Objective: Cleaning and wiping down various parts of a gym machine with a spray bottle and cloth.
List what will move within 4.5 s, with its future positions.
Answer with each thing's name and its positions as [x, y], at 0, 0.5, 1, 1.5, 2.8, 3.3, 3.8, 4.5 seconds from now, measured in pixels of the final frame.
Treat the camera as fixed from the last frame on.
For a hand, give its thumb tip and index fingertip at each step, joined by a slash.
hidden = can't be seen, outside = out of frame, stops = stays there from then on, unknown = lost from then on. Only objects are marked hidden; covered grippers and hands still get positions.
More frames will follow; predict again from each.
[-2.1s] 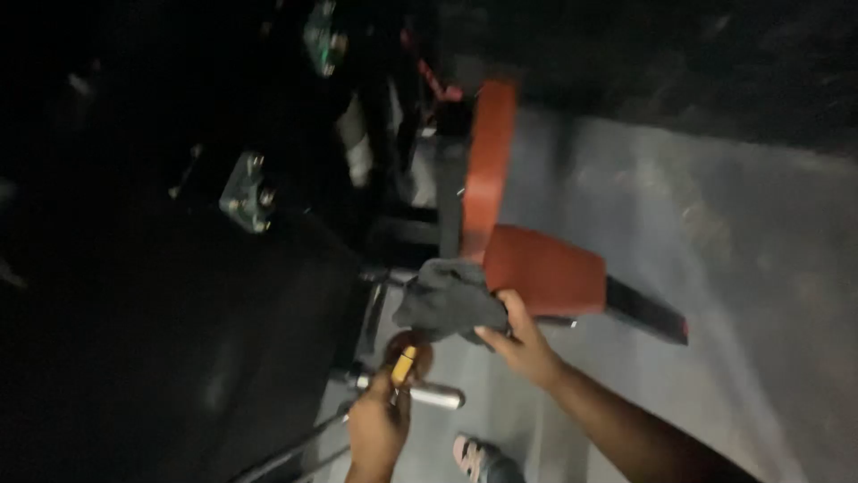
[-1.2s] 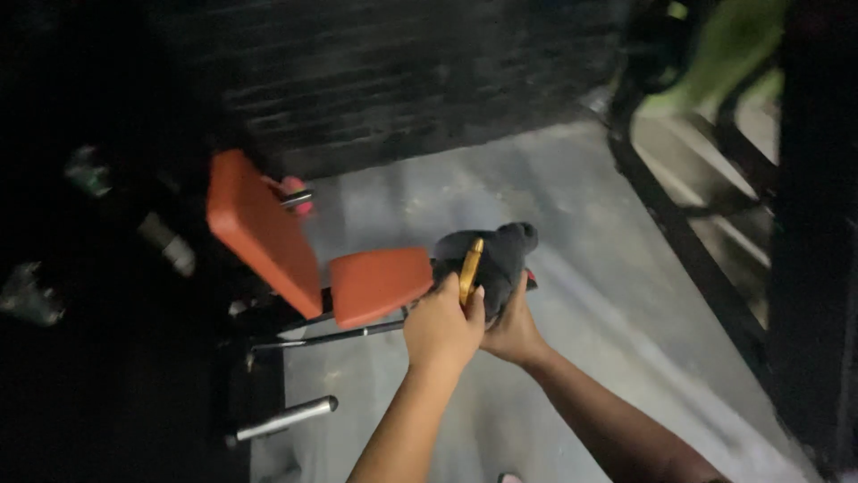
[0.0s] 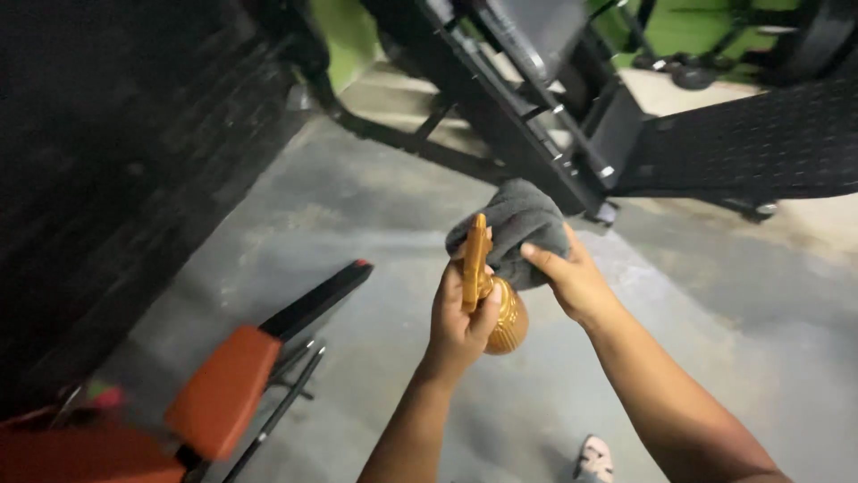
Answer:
gold spray bottle: [492, 298] [669, 236] [653, 190] [677, 89] [742, 2] outside outside outside
dark gray cloth: [516, 231] [699, 179] [687, 147] [706, 76] outside outside outside outside
left hand: [497, 293]/[484, 249] [695, 230]/[662, 193] [669, 175]/[650, 144] [689, 93]/[682, 58] outside outside outside outside
right hand: [527, 255]/[527, 212] [716, 189]/[711, 165] [694, 149]/[697, 128] [734, 73]/[723, 65] outside outside outside outside

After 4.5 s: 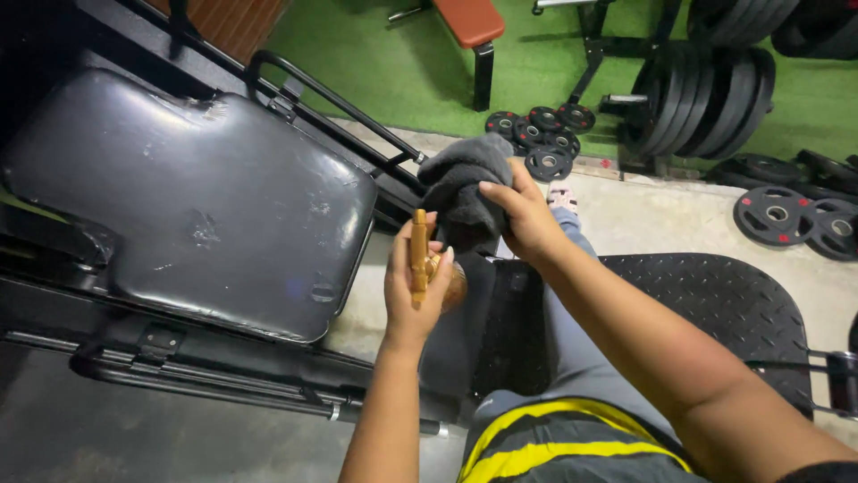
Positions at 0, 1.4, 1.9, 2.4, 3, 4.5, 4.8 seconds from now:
gold spray bottle: [434, 272] outside outside outside outside outside outside
dark gray cloth: [465, 188] outside outside outside outside outside outside
left hand: [450, 258]/[427, 218] outside outside outside outside outside outside
right hand: [486, 186]/[481, 164] outside outside outside outside outside outside

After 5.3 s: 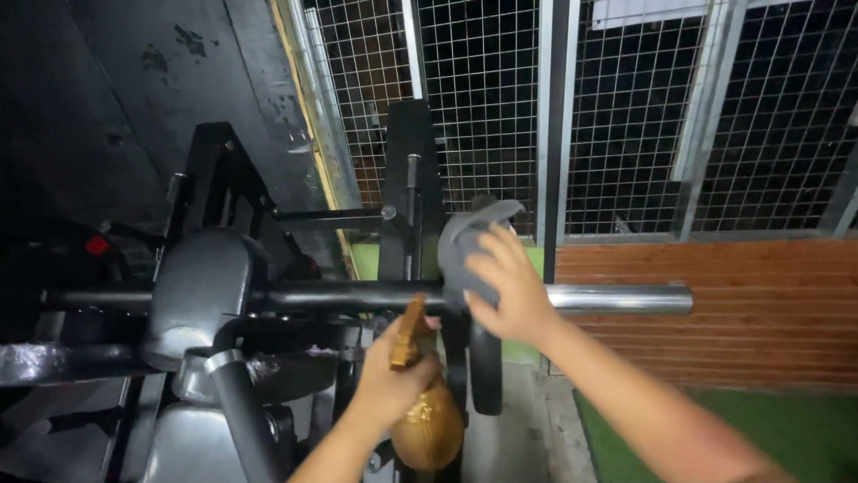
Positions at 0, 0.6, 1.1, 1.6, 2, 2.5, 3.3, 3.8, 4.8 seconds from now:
gold spray bottle: [424, 402] [432, 372] [429, 376] [427, 387] [425, 389] [400, 367] [355, 376] [355, 381] [355, 369]
dark gray cloth: [469, 248] [490, 198] [504, 252] [494, 373] [472, 278] [470, 266] [429, 260] [413, 274] [417, 277]
left hand: [434, 362]/[433, 324] [442, 356]/[437, 296] [442, 335]/[440, 300] [439, 338]/[438, 312] [439, 339]/[436, 315] [400, 314]/[389, 297] [352, 318]/[344, 306] [363, 326]/[351, 306] [368, 322]/[365, 297]
right hand: [470, 287]/[474, 251] [494, 180]/[479, 190] [508, 261]/[508, 232] [476, 400]/[485, 378] [455, 299]/[487, 266] [467, 323]/[458, 282] [406, 273]/[424, 245] [385, 281]/[393, 265] [403, 286]/[403, 265]

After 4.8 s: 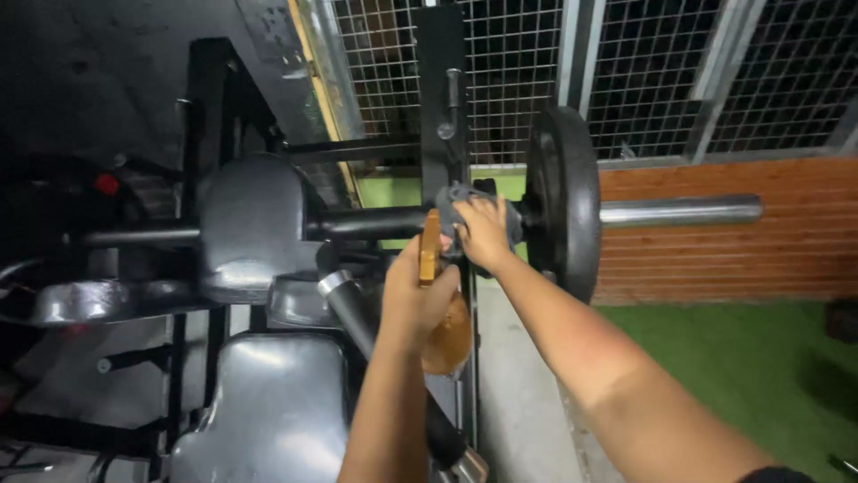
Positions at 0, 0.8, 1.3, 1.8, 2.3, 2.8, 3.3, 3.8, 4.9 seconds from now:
gold spray bottle: [444, 319] [579, 377] [695, 367] [648, 314] [671, 301] [682, 298] [641, 255] [615, 190] [511, 118]
dark gray cloth: [472, 217] [708, 277] [769, 269] [682, 221] [696, 225] [723, 211] [682, 154] [611, 126] [447, 81]
left hand: [453, 270]/[445, 242] [600, 333]/[603, 299] [705, 330]/[691, 295] [654, 284]/[629, 252] [669, 280]/[654, 246] [671, 271]/[654, 255] [630, 233]/[618, 219] [611, 166]/[594, 165] [501, 94]/[493, 95]
right hand: [457, 227]/[455, 204] [719, 271]/[731, 239] [771, 269]/[804, 229] [669, 235]/[685, 192] [690, 240]/[675, 199] [726, 218]/[722, 180] [687, 149]/[681, 124] [612, 122]/[610, 101] [450, 84]/[439, 61]

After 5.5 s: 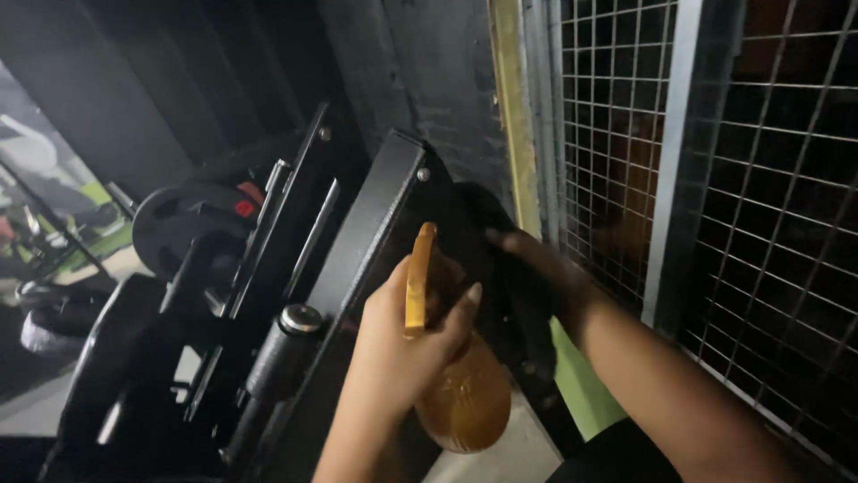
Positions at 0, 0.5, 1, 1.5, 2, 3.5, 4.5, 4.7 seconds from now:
gold spray bottle: [453, 369] [529, 316] [527, 323] [527, 330] [493, 338] [569, 282] [454, 383] [458, 398]
dark gray cloth: [503, 262] [494, 200] [418, 197] [464, 237] [456, 254] hidden [378, 261] [376, 258]
left hand: [478, 295]/[453, 281] [539, 241]/[487, 243] [506, 243]/[472, 268] [517, 250]/[490, 252] [481, 257]/[468, 252] [558, 229]/[543, 234] [457, 365]/[452, 361] [447, 375]/[454, 377]
right hand: [495, 243]/[471, 241] [476, 210]/[454, 176] [420, 168]/[401, 183] [454, 221]/[432, 209] [455, 251]/[447, 242] [494, 236]/[483, 218] [375, 262]/[371, 249] [374, 255]/[371, 242]

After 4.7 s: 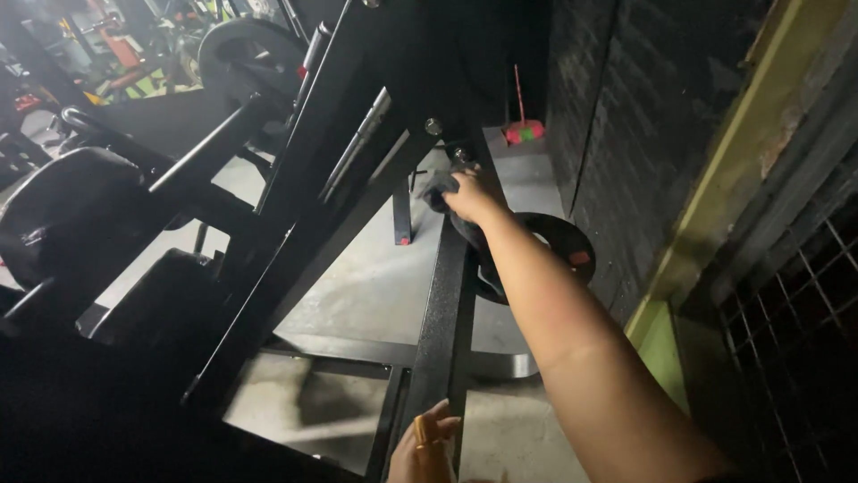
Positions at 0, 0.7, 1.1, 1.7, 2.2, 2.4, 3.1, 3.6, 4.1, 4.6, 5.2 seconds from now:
gold spray bottle: [428, 449] [475, 472] outside outside outside outside outside outside outside outside outside
dark gray cloth: [445, 199] [421, 312] [460, 368] [498, 332] outside outside outside outside outside outside outside
left hand: [428, 417]/[444, 414] [504, 405]/[463, 375] outside/[519, 466] outside outside outside outside outside outside outside outside
right hand: [442, 195]/[450, 173] [444, 364]/[441, 325] [466, 386]/[468, 337] [508, 446]/[518, 378] outside outside/[557, 459] outside outside outside outside outside

